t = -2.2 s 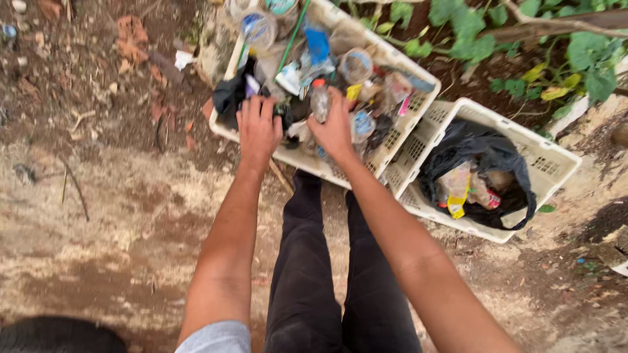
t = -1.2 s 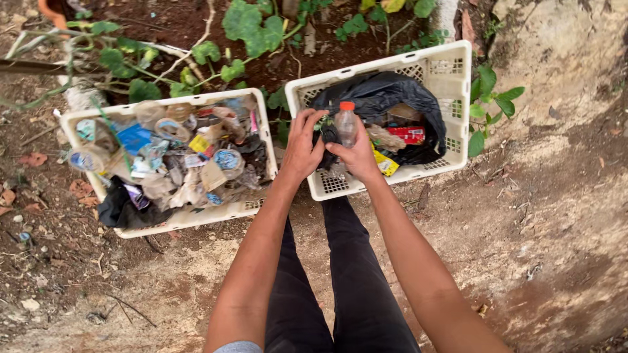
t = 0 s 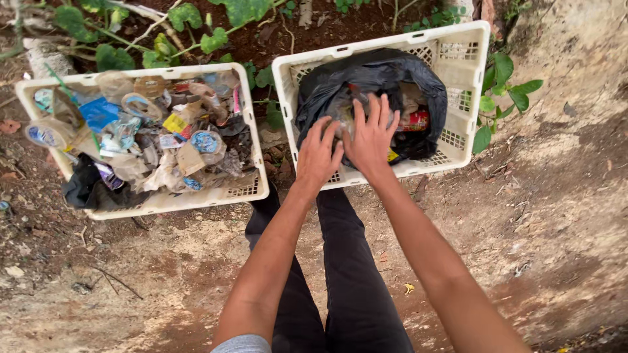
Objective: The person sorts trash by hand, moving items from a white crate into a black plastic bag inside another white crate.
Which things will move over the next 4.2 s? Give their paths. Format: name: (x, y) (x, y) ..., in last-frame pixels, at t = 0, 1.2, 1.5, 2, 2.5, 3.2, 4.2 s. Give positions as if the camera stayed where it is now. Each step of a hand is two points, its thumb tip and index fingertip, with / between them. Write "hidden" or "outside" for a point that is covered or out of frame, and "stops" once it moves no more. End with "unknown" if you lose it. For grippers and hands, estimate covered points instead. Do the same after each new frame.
bunch of crushed plastic cups with blue and yellow labels: (202, 147) (197, 148) (194, 155) (169, 168) (205, 155) (338, 146) (336, 115)
left hand: (340, 143)/(336, 121) (185, 160)/(157, 139) (188, 169)/(175, 154) (158, 178)/(154, 168) (179, 167)/(172, 156) (350, 153)/(347, 141) (336, 98)/(319, 92)
right hand: (344, 129)/(357, 99) (187, 159)/(188, 133) (193, 164)/(182, 139) (200, 139)/(215, 120) (228, 147)/(225, 141) (365, 144)/(353, 135) (378, 114)/(401, 89)

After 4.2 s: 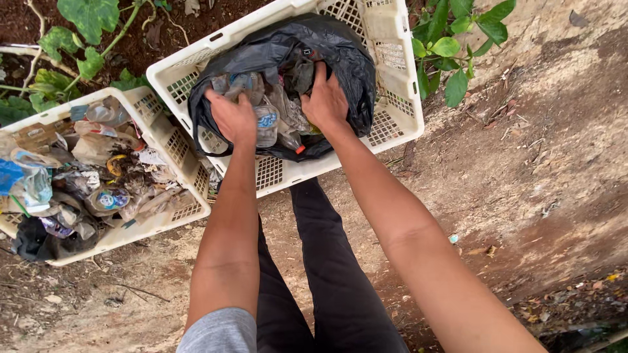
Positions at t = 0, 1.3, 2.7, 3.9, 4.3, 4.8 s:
crumpled bundle of black and clear plastic with brown scrap: (33, 239) (33, 239) (33, 239) (33, 239) (33, 239) (62, 222)
large black plastic bag with handles: (285, 88) (282, 92) (272, 93) (316, 60) stops
left hand: (243, 94)/(220, 94) (213, 154)/(211, 150) (294, 113)/(286, 77) (177, 164)/(152, 144) (99, 198)/(69, 192) (96, 207)/(57, 213)
right hand: (303, 97)/(321, 57) (246, 153)/(215, 125) (303, 48)/(302, 53) (154, 165)/(137, 148) (103, 204)/(85, 181) (101, 204)/(91, 169)

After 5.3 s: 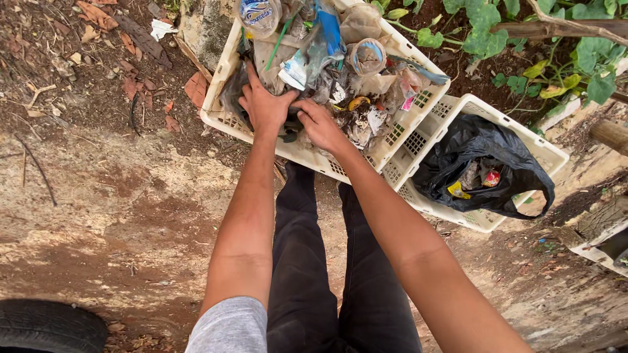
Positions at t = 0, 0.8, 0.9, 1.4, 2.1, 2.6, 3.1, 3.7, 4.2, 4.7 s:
crumpled bundle of black and clear plastic with brown scrap: (283, 120) (310, 127) (315, 127) (332, 127) (352, 141) (396, 165) (497, 193) (495, 207) (459, 184) (455, 172)
left hand: (295, 94)/(246, 64) (330, 129)/(312, 109) (335, 131)/(318, 112) (349, 145)/(331, 120) (357, 154)/(352, 139) (378, 161)/(366, 137) (488, 198)/(482, 166) (483, 195)/(492, 183) (457, 163)/(435, 143) (437, 182)/(421, 168)
right hand: (299, 113)/(294, 106) (333, 104)/(337, 95) (325, 111)/(339, 90) (336, 111)/(342, 95) (346, 131)/(352, 114) (386, 150)/(380, 139) (473, 179)/(469, 164) (483, 204)/(473, 200) (452, 191)/(449, 185) (455, 185)/(454, 181)

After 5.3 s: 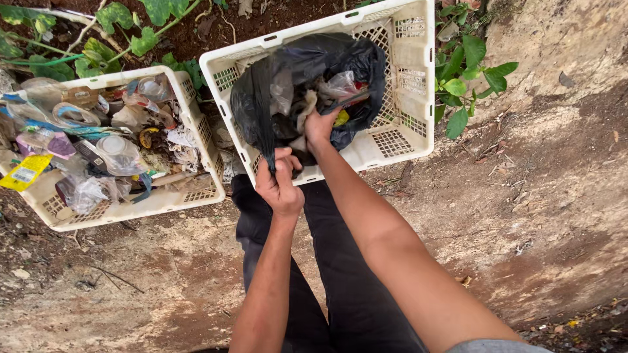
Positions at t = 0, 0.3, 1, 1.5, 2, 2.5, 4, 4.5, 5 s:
crumpled bundle of black and clear plastic with brown scrap: (306, 103) (294, 109) (293, 99) (292, 97) (292, 99) hidden hidden hidden hidden
left hand: (278, 158)/(287, 149) (257, 136)/(221, 142) (321, 118)/(327, 88) (321, 122)/(319, 86) (324, 127)/(320, 100) (250, 133)/(240, 103) (166, 156)/(150, 135) (154, 166)/(128, 144) (155, 152)/(139, 147)
right hand: (310, 99)/(340, 105) (299, 112)/(341, 108) (349, 86)/(367, 68) (345, 109)/(348, 86) (329, 121)/(345, 84) (250, 124)/(247, 97) (173, 141)/(141, 93) (165, 156)/(142, 106) (161, 163)/(141, 127)

